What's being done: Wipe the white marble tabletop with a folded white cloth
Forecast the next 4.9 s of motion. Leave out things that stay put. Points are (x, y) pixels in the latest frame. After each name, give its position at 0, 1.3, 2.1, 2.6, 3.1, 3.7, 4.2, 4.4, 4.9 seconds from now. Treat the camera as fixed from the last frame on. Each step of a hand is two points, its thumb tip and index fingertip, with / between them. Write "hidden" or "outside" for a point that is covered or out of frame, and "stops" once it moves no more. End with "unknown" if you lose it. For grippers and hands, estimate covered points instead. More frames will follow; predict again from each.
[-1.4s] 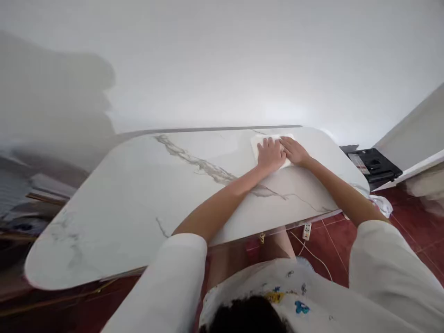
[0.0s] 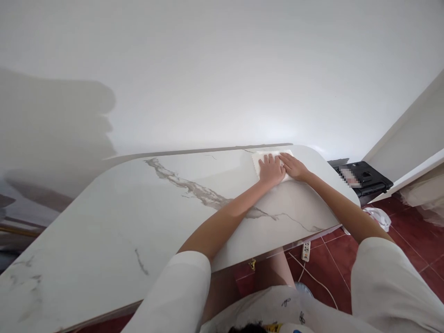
folded white cloth: (273, 166) (283, 208) (286, 185) (272, 165) (266, 155) (274, 155) (280, 169) (284, 177) (292, 196)
left hand: (281, 165)/(276, 157) (297, 211)/(288, 193) (298, 184)/(291, 174) (279, 165)/(275, 159) (273, 154)/(270, 150) (282, 156)/(279, 151) (288, 170)/(285, 162) (292, 177)/(288, 168) (303, 199)/(295, 184)
right hand: (281, 163)/(276, 157) (296, 206)/(286, 191) (297, 180)/(289, 172) (280, 162)/(274, 155) (274, 153)/(269, 147) (282, 155)/(277, 149) (289, 167)/(283, 160) (293, 174)/(287, 166) (301, 194)/(293, 182)

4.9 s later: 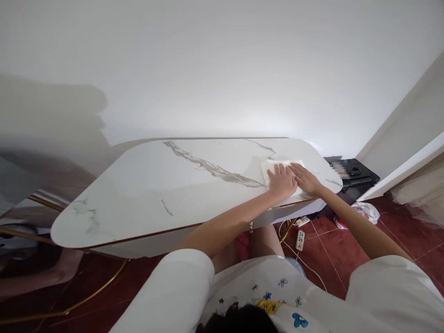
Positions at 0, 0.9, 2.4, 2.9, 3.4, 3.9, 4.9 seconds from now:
folded white cloth: (284, 178) (292, 166) (278, 146) (284, 157) (289, 166) (295, 180) (296, 164)
left hand: (293, 178)/(288, 167) (300, 165)/(296, 158) (287, 145)/(284, 141) (292, 156)/(288, 150) (298, 166)/(293, 158) (306, 180)/(298, 169) (306, 164)/(301, 156)
right hand: (293, 176)/(286, 167) (299, 163)/(294, 158) (287, 146)/(283, 141) (291, 155)/(286, 150) (297, 164)/(292, 158) (304, 178)/(297, 168) (304, 160)/(299, 155)

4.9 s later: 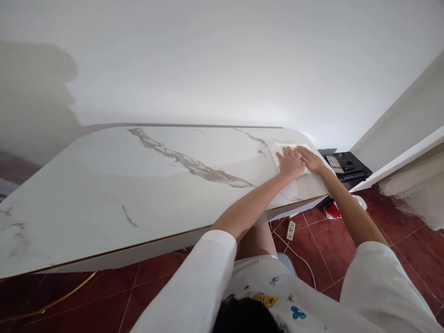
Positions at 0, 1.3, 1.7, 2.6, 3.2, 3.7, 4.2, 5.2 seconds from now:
folded white cloth: (290, 159) (278, 136) (286, 142) (301, 174) (314, 172) (306, 154) (292, 139) (257, 131)
left hand: (301, 160)/(295, 150) (288, 135)/(285, 131) (295, 143)/(292, 137) (312, 173)/(305, 161) (325, 173)/(318, 161) (318, 156)/(312, 147) (301, 139)/(298, 134) (262, 130)/(261, 127)
right hand: (299, 156)/(293, 149) (288, 134)/(284, 131) (295, 141)/(291, 137) (311, 170)/(303, 161) (322, 169)/(315, 162) (316, 154)/(309, 148) (301, 139)/(296, 135) (266, 130)/(262, 125)

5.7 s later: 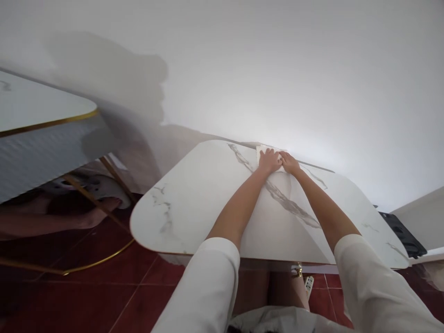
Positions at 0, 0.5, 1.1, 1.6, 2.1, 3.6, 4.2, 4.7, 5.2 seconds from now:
folded white cloth: (272, 158) (225, 148) (201, 165) (177, 204) (214, 197) (234, 147) (247, 155) (251, 167) (241, 185)
left hand: (279, 159)/(279, 155) (226, 150)/(231, 143) (193, 170)/(202, 159) (166, 212)/(185, 190) (209, 202)/(216, 186) (232, 147)/(235, 143) (245, 156)/(249, 150) (247, 167)/(252, 160) (236, 188)/(243, 177)
right hand: (282, 157)/(278, 153) (231, 148)/(230, 143) (199, 167)/(205, 158) (174, 207)/(187, 185) (218, 199)/(220, 183) (237, 146)/(237, 141) (252, 154)/(251, 148) (255, 166)/(256, 158) (242, 188)/(248, 176)

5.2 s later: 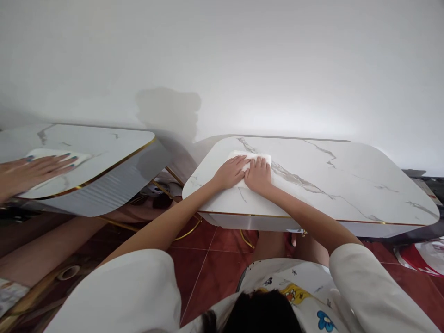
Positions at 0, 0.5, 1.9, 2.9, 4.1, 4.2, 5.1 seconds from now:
folded white cloth: (248, 167) (236, 187) (251, 146) (264, 153) (259, 189) (263, 188) (266, 143)
left hand: (244, 170)/(250, 160) (230, 191)/(238, 177) (249, 148)/(253, 141) (263, 153)/(267, 147) (260, 194)/(262, 179) (265, 190)/(266, 176) (267, 145)/(269, 140)
right hand: (248, 169)/(253, 159) (233, 190)/(239, 175) (254, 145)/(253, 140) (267, 152)/(268, 146) (265, 191)/(262, 177) (269, 187)/(266, 174) (271, 142)/(268, 138)

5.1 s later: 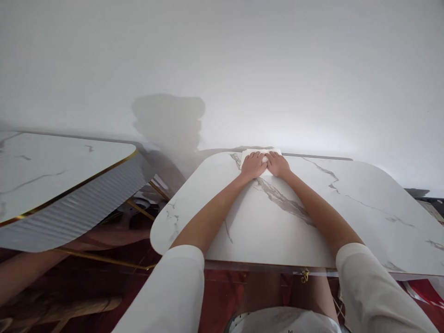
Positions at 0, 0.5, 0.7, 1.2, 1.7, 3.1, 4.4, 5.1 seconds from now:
folded white cloth: (262, 161) (272, 158) (277, 160) (278, 172) (272, 189) (283, 181) (285, 158) (286, 172)
left hand: (263, 163)/(266, 157) (272, 159)/(274, 154) (277, 161)/(279, 155) (276, 174)/(282, 167) (270, 192)/(275, 180) (285, 182)/(286, 175) (285, 160)/(288, 155) (285, 173)/(289, 165)
right hand: (269, 160)/(266, 155) (278, 157)/(275, 152) (282, 160)/(280, 154) (283, 173)/(282, 166) (277, 191)/(277, 179) (290, 180)/(286, 171) (291, 158)/(288, 153) (292, 172)/(290, 164)

